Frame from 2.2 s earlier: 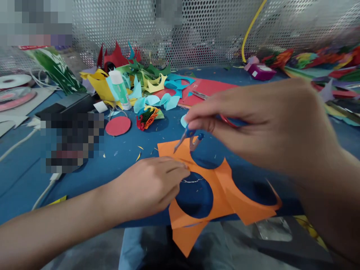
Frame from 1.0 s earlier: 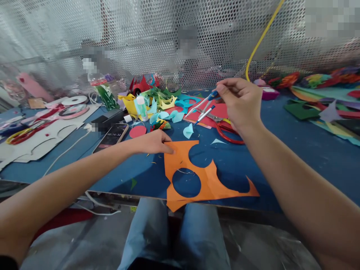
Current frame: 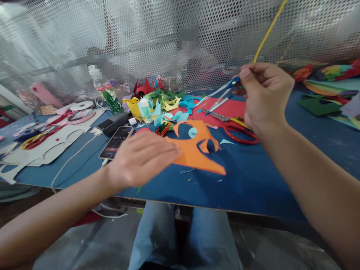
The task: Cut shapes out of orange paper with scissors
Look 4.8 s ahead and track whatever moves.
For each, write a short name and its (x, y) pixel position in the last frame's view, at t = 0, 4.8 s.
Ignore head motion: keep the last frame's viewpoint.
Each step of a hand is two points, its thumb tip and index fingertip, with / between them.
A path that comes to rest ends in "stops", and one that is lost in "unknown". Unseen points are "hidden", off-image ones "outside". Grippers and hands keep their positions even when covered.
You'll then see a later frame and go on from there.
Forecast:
orange paper with circular cutouts: (192, 150) (183, 160)
left hand: (171, 155)/(179, 154) (175, 193)/(184, 192)

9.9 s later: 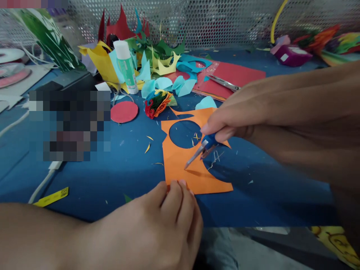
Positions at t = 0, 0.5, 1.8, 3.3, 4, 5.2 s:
blue and silver drawing compass: (205, 146) (195, 142) (183, 150) (170, 159) (186, 139) (186, 140)
left hand: (188, 221)/(198, 202) (192, 224)/(199, 203) (194, 240)/(197, 212) (189, 254)/(205, 212) (187, 229)/(206, 202) (186, 229)/(206, 201)

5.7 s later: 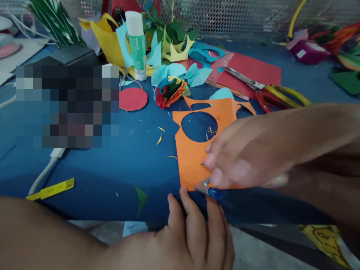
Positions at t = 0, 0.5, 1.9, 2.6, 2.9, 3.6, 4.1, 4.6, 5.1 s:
blue and silver drawing compass: hidden hidden (227, 148) (183, 195) (214, 200) (221, 197) (247, 186) (259, 169) (240, 158)

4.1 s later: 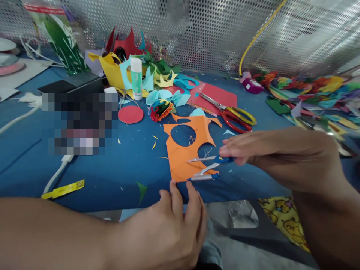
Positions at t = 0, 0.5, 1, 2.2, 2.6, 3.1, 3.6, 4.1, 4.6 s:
blue and silver drawing compass: (210, 166) (211, 152) (206, 150) (203, 163) (209, 148) (201, 140) (202, 135) (209, 147) (203, 150)
left hand: (197, 222)/(202, 197) (195, 222)/(198, 195) (198, 213)/(199, 192) (199, 219)/(199, 199) (198, 216)/(198, 196) (200, 184)/(192, 177) (208, 146)/(198, 151) (161, 144)/(161, 141) (173, 147)/(174, 144)
right hand: (235, 154)/(233, 152) (222, 146)/(208, 129) (224, 144)/(215, 139) (211, 152)/(208, 146) (213, 133)/(210, 131) (196, 125)/(187, 128) (190, 125)/(187, 127) (203, 131)/(198, 130) (213, 144)/(205, 140)

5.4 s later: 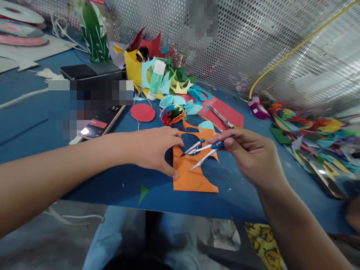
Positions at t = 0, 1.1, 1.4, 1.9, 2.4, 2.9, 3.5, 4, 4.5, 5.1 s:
blue and silver drawing compass: (202, 150) (215, 174) (213, 177) (213, 162) (196, 164) (196, 180) (195, 153) (216, 174) (208, 190) (199, 158)
left hand: (176, 175)/(182, 149) (178, 176)/(184, 150) (180, 180)/(186, 149) (181, 184)/(184, 150) (179, 185)/(186, 150) (178, 188)/(185, 157) (176, 188)/(187, 141) (175, 187)/(182, 143) (175, 188)/(183, 147) (177, 191)/(183, 145)
right hand: (221, 137)/(214, 138) (218, 161)/(229, 173) (218, 159)/(243, 180) (221, 148)/(220, 153) (212, 154)/(202, 153) (199, 163)/(185, 167) (206, 137)/(205, 134) (277, 197)/(238, 177) (219, 177)/(221, 189) (207, 141)/(234, 159)

